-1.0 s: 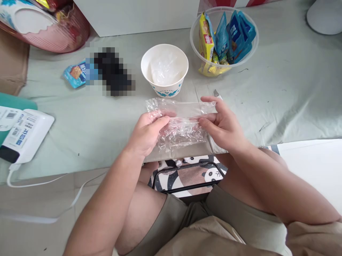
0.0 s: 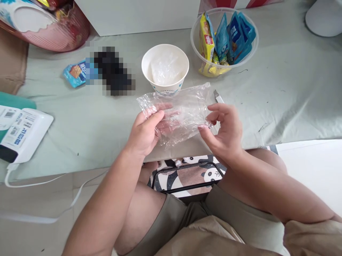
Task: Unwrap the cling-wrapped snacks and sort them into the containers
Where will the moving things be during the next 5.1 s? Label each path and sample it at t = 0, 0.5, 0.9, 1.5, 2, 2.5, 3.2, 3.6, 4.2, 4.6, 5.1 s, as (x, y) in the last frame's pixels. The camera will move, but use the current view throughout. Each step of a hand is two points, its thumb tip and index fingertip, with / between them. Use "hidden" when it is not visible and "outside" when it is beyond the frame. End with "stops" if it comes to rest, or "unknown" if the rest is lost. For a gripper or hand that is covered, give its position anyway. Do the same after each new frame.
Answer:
clear cling film sheet: (179, 115) (180, 111) (184, 112) (172, 115) (180, 121) (184, 120) (187, 128) (189, 128) (189, 130) (181, 122) (188, 118)
left hand: (166, 111)/(170, 107) (169, 109)/(174, 104) (173, 112)/(179, 105) (157, 107)/(165, 98) (165, 104)/(177, 108) (168, 108)/(177, 107) (179, 117)/(190, 118) (176, 116)/(187, 115) (176, 115)/(185, 118) (162, 106)/(173, 109) (165, 119)/(160, 91)
right hand: (200, 124)/(205, 113) (200, 123)/(208, 108) (212, 114)/(211, 107) (208, 132)/(199, 132) (196, 121)/(200, 116) (202, 115)/(212, 114) (200, 124)/(201, 124) (207, 124)/(213, 115) (211, 119)/(221, 113) (206, 115)/(203, 98) (210, 110)/(216, 115)

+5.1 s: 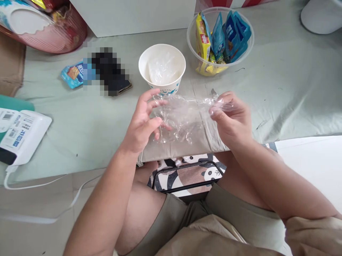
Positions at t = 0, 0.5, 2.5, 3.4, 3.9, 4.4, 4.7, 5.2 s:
clear cling film sheet: (186, 117) (194, 127) (164, 136) (161, 135) (159, 137) (163, 133) (165, 150) (176, 143)
left hand: (163, 118)/(158, 90) (176, 115)/(177, 123) (149, 110)/(148, 115) (154, 127)/(148, 120) (147, 134)/(144, 115) (155, 120)/(153, 122) (170, 133)/(162, 136) (176, 135)/(170, 132)
right hand: (207, 108)/(214, 113) (213, 107)/(211, 116) (195, 123)/(189, 121) (184, 129)/(176, 125) (184, 129)/(176, 125) (188, 120)/(187, 118) (181, 136)/(181, 116) (194, 122)/(198, 125)

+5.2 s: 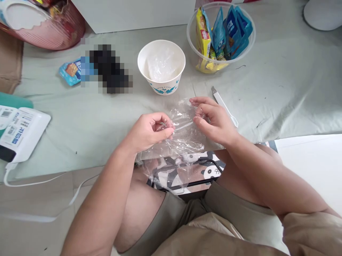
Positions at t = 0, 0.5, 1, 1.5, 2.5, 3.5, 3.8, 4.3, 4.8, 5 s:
clear cling film sheet: (175, 141) (175, 139) (188, 125) (194, 115) (180, 118) (173, 116) (173, 115) (174, 116) (189, 126) (201, 136)
left hand: (175, 133)/(169, 130) (171, 131)/(168, 122) (170, 139)/(166, 111) (169, 131)/(162, 121) (140, 102)/(137, 108) (142, 102)/(138, 108) (150, 114)/(136, 95) (149, 114)/(135, 101) (158, 117)/(130, 83) (166, 129)/(151, 89)
right hand: (193, 119)/(198, 123) (192, 119)/(190, 106) (201, 103)/(203, 93) (221, 93)/(218, 85) (212, 97)/(212, 92) (205, 102)/(207, 96) (206, 110)/(210, 95) (203, 116)/(208, 89) (216, 121)/(229, 76) (226, 121)/(234, 73)

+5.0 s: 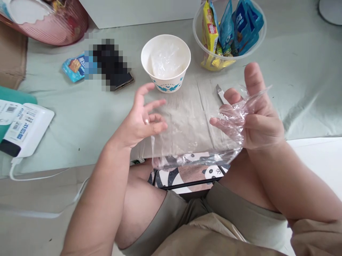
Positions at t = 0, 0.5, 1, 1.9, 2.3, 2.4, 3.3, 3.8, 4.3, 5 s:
clear cling film sheet: (206, 135) (202, 154) (185, 141) (183, 116) (190, 126) (192, 127) (178, 126) (184, 117) (186, 108) (194, 101)
left hand: (170, 127)/(154, 86) (170, 148)/(188, 120) (184, 142)/(175, 139) (179, 118)/(169, 111) (180, 123)/(178, 118) (178, 123)/(177, 121) (170, 119)/(155, 86) (179, 116)/(176, 113) (180, 113)/(172, 97) (185, 129)/(180, 133)
right hand: (233, 120)/(244, 69) (219, 128)/(212, 87) (209, 117)/(207, 89) (191, 122)/(190, 119) (196, 122)/(195, 118) (196, 127)/(198, 127) (193, 126)/(197, 96) (193, 125)/(192, 106) (196, 114)/(198, 113) (207, 99)/(212, 106)

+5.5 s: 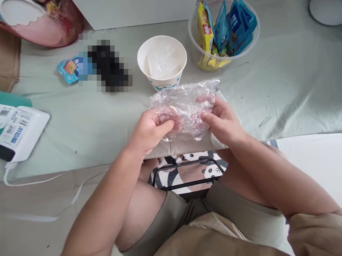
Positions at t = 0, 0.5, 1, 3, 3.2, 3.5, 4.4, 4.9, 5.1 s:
clear cling film sheet: (185, 111) (185, 123) (185, 132) hidden hidden hidden (160, 72) stops
blue snack packets: (73, 68) (73, 68) (73, 68) (73, 68) (73, 68) (73, 74) (178, 124) (185, 110) (182, 105)
white utility knife: (222, 97) (222, 97) (222, 97) (222, 97) (222, 97) (222, 97) (222, 97) (223, 103) (223, 110)
clear cling film wrapper: hidden hidden hidden (11, 82) (11, 82) (40, 78) (145, 132) (188, 106) (186, 99)
left hand: (181, 123)/(176, 118) (152, 99)/(170, 120) (176, 126)/(174, 95) (128, 107)/(123, 124) (101, 102)/(93, 124) (74, 95)/(73, 121) (172, 135)/(169, 107) (190, 116)/(183, 103) (189, 108)/(178, 99)
right hand: (196, 112)/(195, 107) (214, 111)/(200, 126) (189, 138)/(188, 132) unknown

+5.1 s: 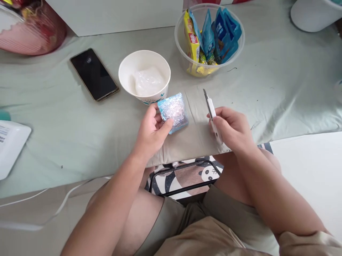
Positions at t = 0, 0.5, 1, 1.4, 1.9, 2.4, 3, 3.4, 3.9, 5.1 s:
blue snack packets: (173, 114) (175, 118) (135, 111) (163, 131) (189, 137) (169, 120) (186, 146) (189, 146) (186, 127) (186, 131)
white utility knife: (213, 119) (189, 137) (188, 149) (216, 108) (224, 113) stops
clear cling film wrapper: (173, 112) (175, 117) (141, 107) (166, 129) (188, 135) (186, 138) (181, 174) (178, 173) (187, 100) (186, 99)
left hand: (179, 118)/(169, 108) (177, 122)/(175, 115) (148, 110)/(145, 100) (160, 119)/(164, 123) (186, 125)/(183, 133) (157, 111)/(158, 117) (188, 131)/(183, 140) (188, 132)/(188, 134) (184, 124)/(178, 118) (168, 117)/(174, 119)
right hand: (209, 119)/(207, 122) (185, 136)/(187, 145) (186, 151)/(188, 157) (218, 112)/(217, 105) (196, 128)/(197, 128) (207, 153)/(208, 157) (199, 134)/(197, 138) (217, 110)/(214, 113) (187, 139)/(192, 134) (188, 131)/(186, 129)

